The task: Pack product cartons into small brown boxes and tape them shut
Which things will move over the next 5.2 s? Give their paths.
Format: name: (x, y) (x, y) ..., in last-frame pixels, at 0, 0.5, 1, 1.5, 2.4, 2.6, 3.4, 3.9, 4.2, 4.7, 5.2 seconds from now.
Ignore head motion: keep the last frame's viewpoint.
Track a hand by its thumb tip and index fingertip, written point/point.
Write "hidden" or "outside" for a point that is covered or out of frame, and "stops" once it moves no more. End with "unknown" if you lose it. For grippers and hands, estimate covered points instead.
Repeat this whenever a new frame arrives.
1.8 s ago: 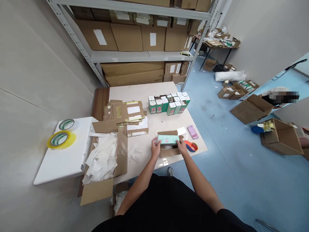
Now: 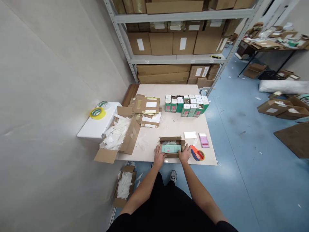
mint green product carton: (171, 149) (153, 153) (139, 157) (139, 155) (159, 146) (168, 146) (169, 146) (169, 146) (169, 146) (169, 146) hidden
small brown cardboard box: (171, 147) (152, 150) (137, 155) (137, 154) (158, 144) (168, 142) stops
small white paper scrap: hidden hidden hidden hidden (158, 131) (169, 135) (184, 145) hidden hidden hidden hidden
left hand: (165, 156)/(165, 157) (150, 160)/(152, 161) (135, 164)/(138, 164) (135, 163)/(137, 164) (153, 151)/(155, 152) (163, 149)/(164, 151) (158, 149)/(156, 145) (161, 157)/(162, 147) (161, 154)/(162, 147) (162, 148)/(160, 143) (162, 146)/(160, 137)
right hand: (180, 150)/(187, 144) (158, 143)/(160, 135) (127, 136)/(123, 130) (126, 134)/(126, 135) (158, 132)/(157, 132) (173, 136)/(171, 135) (183, 146)/(183, 141) (177, 150)/(179, 143) (174, 153)/(176, 143) (176, 152)/(177, 145) (179, 150)/(181, 149)

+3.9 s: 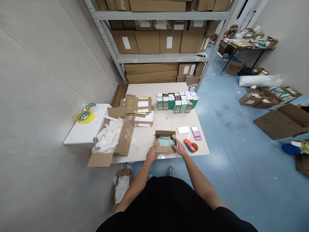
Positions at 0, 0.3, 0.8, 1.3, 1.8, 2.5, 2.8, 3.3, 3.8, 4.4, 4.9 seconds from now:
orange and blue tape dispenser: (191, 146) (191, 146) (191, 146) (191, 146) (191, 146) (190, 144) (190, 144) (190, 145) (174, 137) (174, 140) (174, 140)
left hand: (158, 154)/(158, 144) (158, 151)/(158, 144) (159, 145)/(156, 141) (158, 144)/(155, 135) (158, 143)/(160, 133) (160, 144)/(159, 139) (160, 144)/(159, 140) (161, 144)/(160, 140) (162, 145)/(161, 141) (174, 135)/(173, 135) (174, 135)/(172, 136)
right hand: (173, 145)/(175, 138) (170, 149)/(172, 139) (172, 147)/(173, 140) (175, 145)/(177, 144) (174, 144)/(178, 140) (188, 148)/(188, 145) (187, 151)/(188, 146) (188, 148)/(188, 147) (174, 142)/(173, 139) (173, 144)/(172, 142) (173, 145)/(171, 141)

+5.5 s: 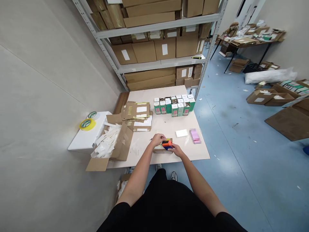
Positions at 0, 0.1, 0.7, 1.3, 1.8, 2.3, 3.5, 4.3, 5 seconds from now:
orange and blue tape dispenser: (168, 144) (168, 145) (166, 142) (166, 144) (168, 143) (164, 143) (163, 143) (185, 142) (176, 144)
left hand: (166, 139)/(166, 140) (166, 139)/(166, 140) (162, 135)/(163, 135) (153, 134)/(152, 135) (146, 138)/(147, 138) (147, 143)/(148, 144) (156, 153)/(158, 139) unknown
right hand: (168, 149)/(167, 146) (168, 149)/(167, 146) (169, 146)/(169, 144) (168, 148)/(168, 146) (167, 143)/(171, 144) (164, 143)/(168, 143) (162, 144)/(167, 142) (184, 142)/(189, 142) (176, 144)/(181, 145)

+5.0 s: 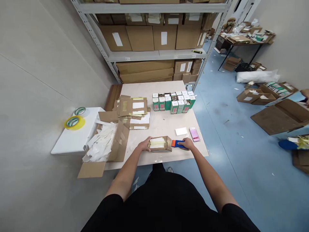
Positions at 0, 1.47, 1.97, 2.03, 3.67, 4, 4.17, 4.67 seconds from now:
small brown cardboard box: (160, 144) (168, 143) (167, 141) (167, 141) (169, 140) (165, 140) (161, 140) (151, 141)
orange and blue tape dispenser: (179, 144) (175, 140) (185, 143) (183, 143) (190, 143) (184, 142) (175, 141) (153, 139)
left hand: (150, 152)/(152, 138) (164, 136)/(164, 136) (162, 136)/(161, 136) (162, 136)/(161, 136) (162, 136)/(161, 136) (158, 136)/(158, 136) (153, 135)/(152, 135) (149, 134)/(148, 133)
right hand: (178, 143)/(183, 145) (174, 138)/(180, 139) (184, 142)/(190, 144) (182, 142)/(188, 144) (191, 141)/(195, 139) (182, 141)/(189, 143) (174, 140)/(180, 142) (152, 137)/(158, 135)

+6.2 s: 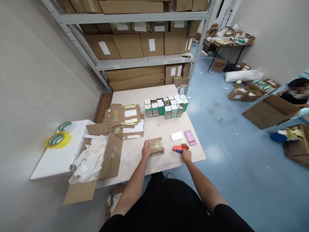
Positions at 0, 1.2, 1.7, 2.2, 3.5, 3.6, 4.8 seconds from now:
small brown cardboard box: (154, 146) (159, 137) (156, 141) stops
white shipping label: hidden hidden hidden (175, 137) (174, 128) (174, 128) (166, 124)
left hand: (150, 141)/(148, 142) (154, 148)/(154, 142) (151, 153)/(158, 145) (151, 153)/(158, 146) (163, 133)/(166, 130) (165, 131)/(167, 128) (167, 125)/(166, 126)
right hand: (184, 154)/(182, 149) (166, 146)/(167, 137) (176, 139)/(178, 135) (175, 143)/(179, 133) (180, 127)/(178, 129) (179, 127)/(178, 129) unknown

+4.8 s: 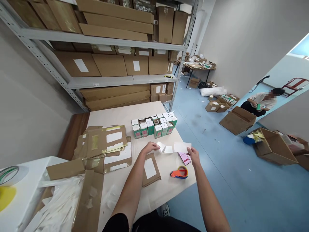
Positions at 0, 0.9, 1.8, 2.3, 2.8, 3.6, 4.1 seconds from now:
white shipping label: (161, 147) (150, 160) (154, 167) (161, 186) (159, 187) (133, 228) outside
left hand: (162, 149)/(161, 149) (155, 168)/(153, 164) (160, 175)/(156, 168) (165, 180)/(163, 172) (154, 186)/(160, 180) outside/(137, 225) unknown

